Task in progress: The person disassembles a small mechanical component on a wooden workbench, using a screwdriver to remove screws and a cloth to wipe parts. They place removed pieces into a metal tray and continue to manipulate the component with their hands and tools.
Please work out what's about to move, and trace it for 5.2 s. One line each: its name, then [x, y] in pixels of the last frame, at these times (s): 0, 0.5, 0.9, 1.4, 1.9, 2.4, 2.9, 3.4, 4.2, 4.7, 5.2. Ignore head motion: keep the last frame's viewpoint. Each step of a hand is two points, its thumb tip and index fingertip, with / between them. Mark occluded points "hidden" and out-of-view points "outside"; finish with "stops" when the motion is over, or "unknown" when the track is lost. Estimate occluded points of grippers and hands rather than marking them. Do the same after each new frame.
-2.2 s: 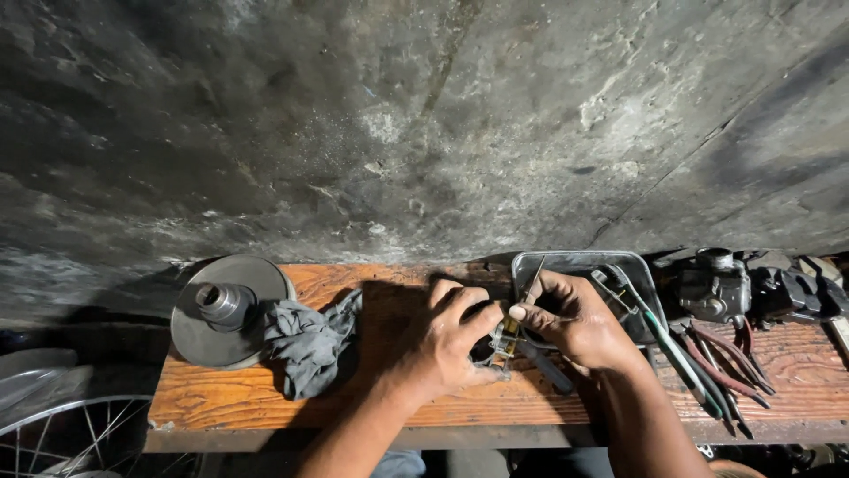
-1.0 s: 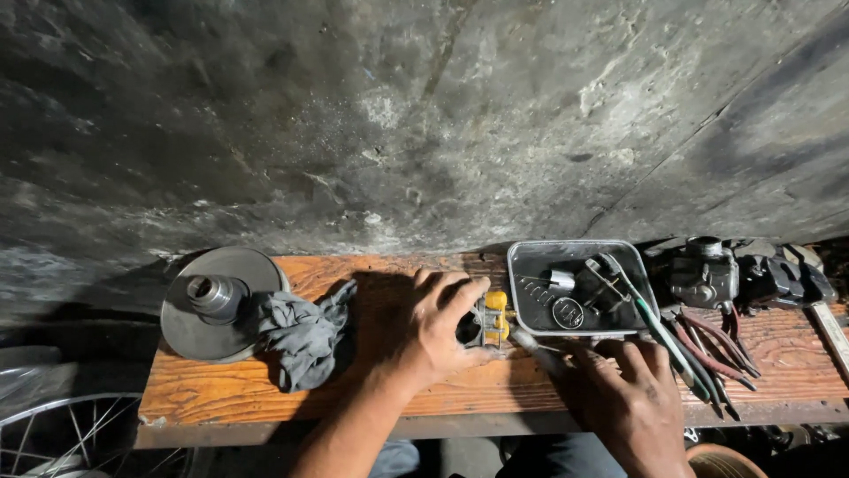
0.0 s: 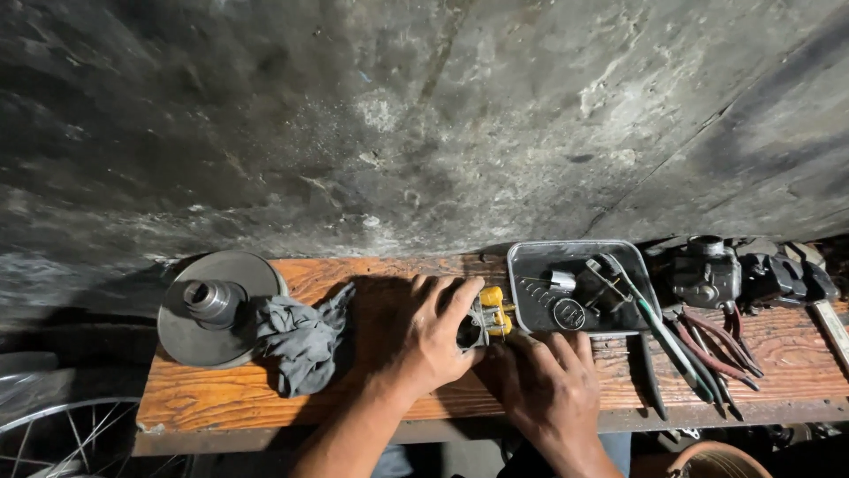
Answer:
yellow carburetor float: [495, 311] [495, 306] [494, 303] [501, 303] [501, 304] [496, 322] [511, 331] [525, 328] [562, 305] [561, 295] [537, 295]
left hand: [491, 342]/[479, 280] [493, 329]/[473, 279] [489, 347]/[473, 279] [495, 350]/[477, 282] [476, 343]/[472, 280] [484, 349]/[481, 287] [478, 363]/[487, 293] [477, 360]/[486, 290] [493, 362]/[488, 292] [492, 361]/[489, 293] [475, 358]/[489, 292]
right hand: [501, 348]/[507, 337] [500, 359]/[513, 353] [548, 362]/[561, 353] [556, 356]/[568, 346] [521, 355]/[538, 309] [500, 358]/[503, 289] [503, 363]/[513, 301] [521, 361]/[532, 295] [560, 341]/[566, 276] [560, 332]/[568, 267] [544, 351]/[525, 312]

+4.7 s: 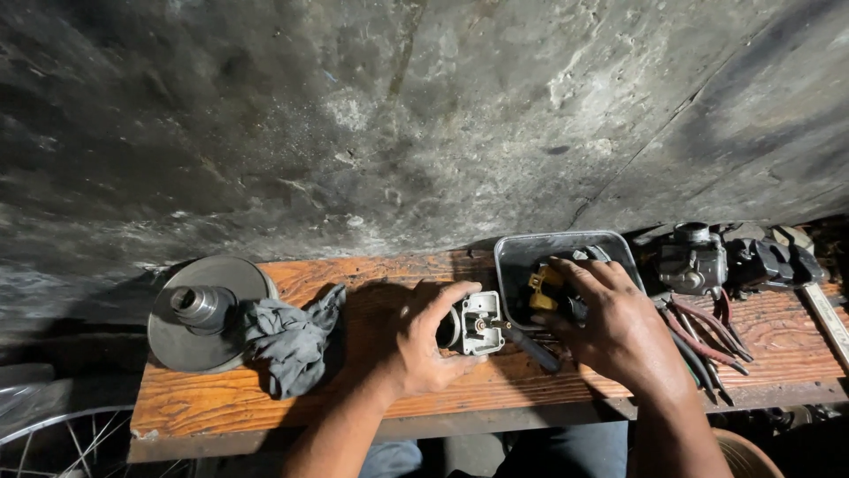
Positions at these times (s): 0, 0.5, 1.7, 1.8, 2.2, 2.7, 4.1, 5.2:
grey metal carburetor body: [474, 324] [472, 324] [471, 332] [472, 331] [476, 331] [478, 327] [447, 300] [452, 308]
yellow carburetor float: [544, 288] [520, 292] stops
small brass jet: [496, 323] hidden hidden hidden [498, 333] [503, 325] [443, 268] [436, 280]
left hand: [481, 356]/[476, 289] [465, 354]/[476, 288] [496, 359]/[481, 292] [498, 360]/[481, 291] [487, 353]/[482, 293] [493, 353]/[481, 289] [461, 323]/[439, 267] [457, 325]/[446, 277]
right hand: [549, 325]/[555, 260] [532, 345]/[511, 306] [526, 351]/[528, 340] [532, 350]/[528, 333] [565, 351]/[580, 334] [548, 354]/[563, 337] [546, 379]/[534, 346] [529, 373]/[523, 342]

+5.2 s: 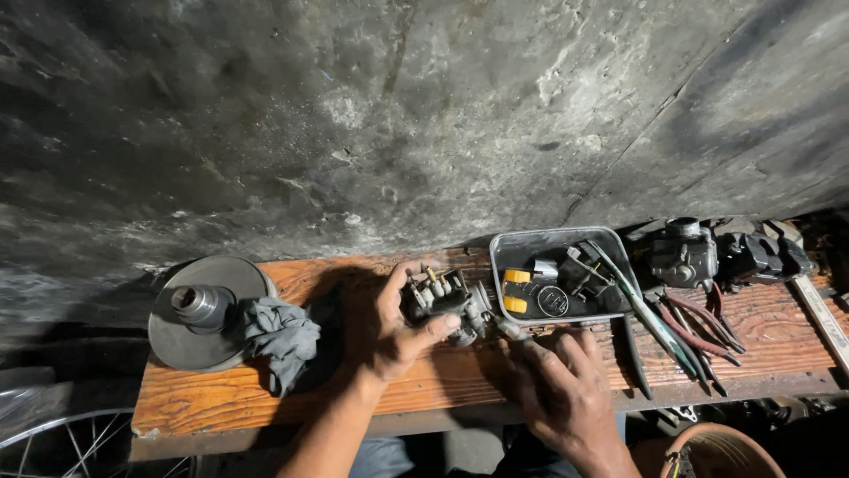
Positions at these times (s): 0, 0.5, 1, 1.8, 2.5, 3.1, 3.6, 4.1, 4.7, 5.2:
grey metal carburetor body: [447, 304] [452, 311] [450, 306] [526, 364] [672, 401] [647, 399] [629, 397] [628, 401] [607, 407] [551, 374]
red-handled pliers: [691, 320] [691, 320] [691, 320] [691, 320] [691, 320] hidden hidden [679, 311] [720, 337] [784, 326]
small brass jet: [431, 276] [437, 277] [456, 276] [568, 331] [703, 397] [679, 395] [662, 390] [661, 393] [636, 399] [578, 367]
left hand: [453, 319]/[441, 274] [455, 322]/[438, 275] [463, 322]/[436, 267] [558, 406]/[532, 328] [710, 450]/[681, 375] [682, 443]/[658, 371] [664, 441]/[636, 371] [668, 450]/[633, 372] [643, 457]/[612, 377] [582, 418]/[553, 344]
right hand: [524, 367]/[518, 337] [502, 367]/[504, 337] [546, 370]/[546, 352] [731, 354]/[751, 330] [681, 326]/[680, 301] [682, 321]/[669, 296] [711, 332]/[673, 305] [682, 325]/[693, 316] [723, 369]/[737, 355] [784, 342]/[802, 348]

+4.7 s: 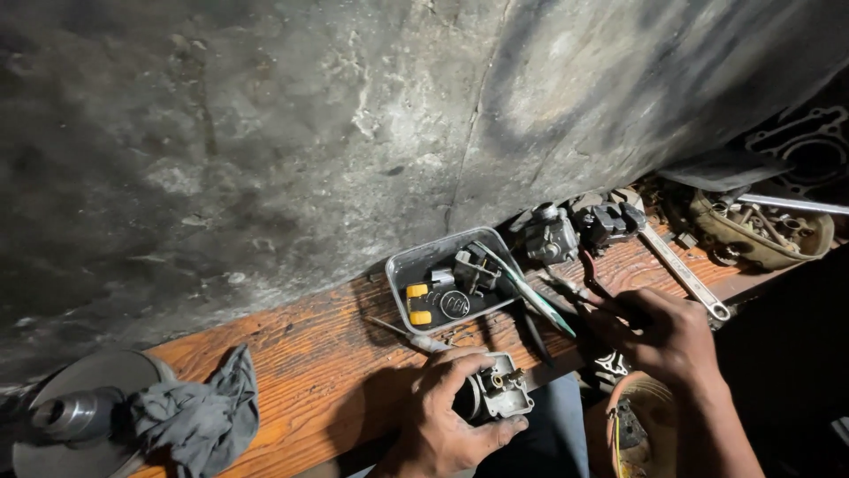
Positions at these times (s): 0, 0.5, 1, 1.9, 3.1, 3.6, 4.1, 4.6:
grey metal carburetor body: [494, 390] [443, 376] [392, 374] [352, 376] [354, 373] [358, 379] [358, 391] [350, 387]
red-handled pliers: [590, 299] [636, 276] [616, 282] [435, 362] [428, 377] [434, 379] [442, 379] [432, 367]
small brass jet: [515, 376] [464, 362] [409, 353] hidden hidden hidden hidden hidden
left hand: [525, 426]/[496, 362] [475, 408]/[441, 347] [423, 396]/[388, 349] [385, 385]/[341, 357] [382, 385]/[322, 344] [389, 397]/[338, 345] [383, 426]/[365, 345] [352, 432]/[376, 353]
right hand: [596, 325]/[604, 311] [637, 289]/[651, 290] [623, 318]/[609, 297] [446, 407]/[435, 367] [431, 406]/[435, 390] [438, 404]/[444, 389] [447, 395]/[454, 383] [460, 389]/[440, 365]

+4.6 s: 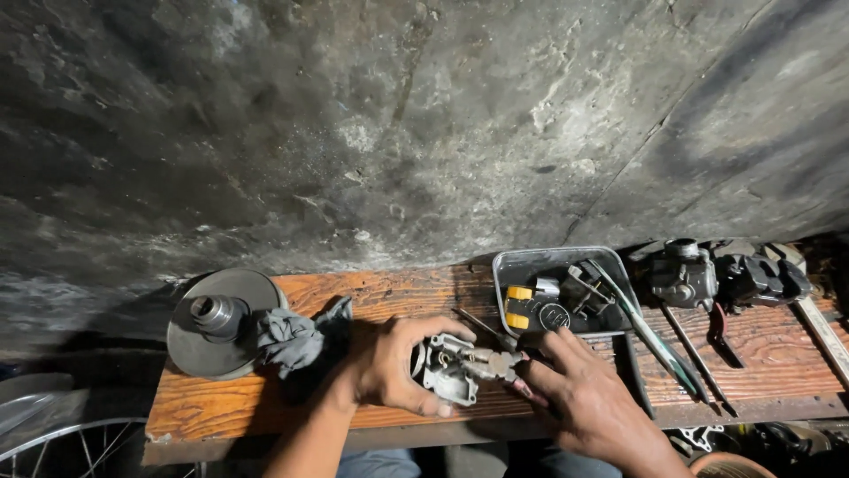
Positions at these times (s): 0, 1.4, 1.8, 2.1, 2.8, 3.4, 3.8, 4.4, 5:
grey metal carburetor body: [446, 368] [429, 298] [446, 300] [447, 297] [453, 290] stops
red-handled pliers: [511, 372] [465, 355] [466, 366] stops
left hand: [443, 410]/[473, 343] [456, 331]/[423, 256] [474, 335]/[452, 259] [474, 329]/[446, 264] [477, 323]/[462, 266] [484, 323]/[464, 254] [479, 320]/[467, 258] stops
right hand: [542, 404]/[526, 373] [452, 384]/[448, 358] [485, 298]/[500, 289] [467, 290]/[482, 282] [476, 276]/[482, 274] [488, 278]/[506, 285] [488, 285]/[493, 281] [490, 299]/[497, 286] [481, 284]/[500, 289]

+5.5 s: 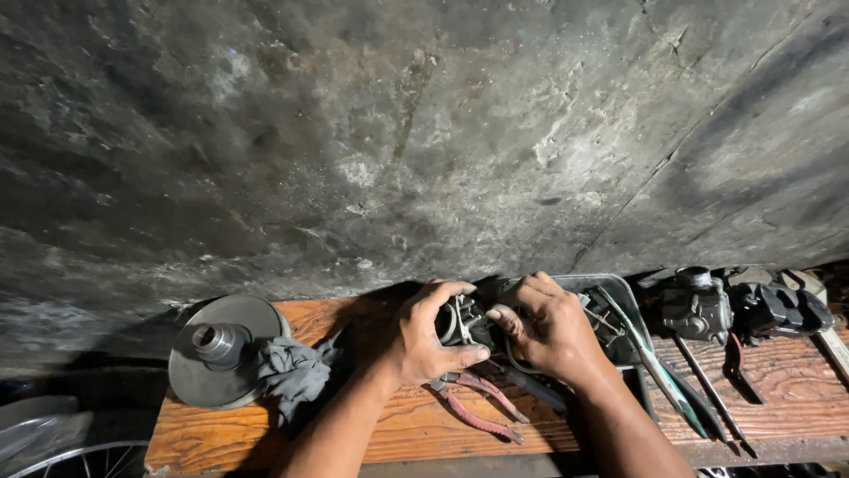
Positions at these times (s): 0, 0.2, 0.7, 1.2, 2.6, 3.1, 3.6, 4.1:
small brass jet: hidden hidden hidden hidden [496, 308] [516, 292] [555, 309] hidden
right hand: [497, 313]/[516, 320] [493, 319]/[504, 320] [493, 314]/[521, 324] [497, 315]/[494, 304] [500, 310]/[491, 302] [520, 298]/[518, 289] [560, 311]/[562, 304] [547, 334]/[550, 324]

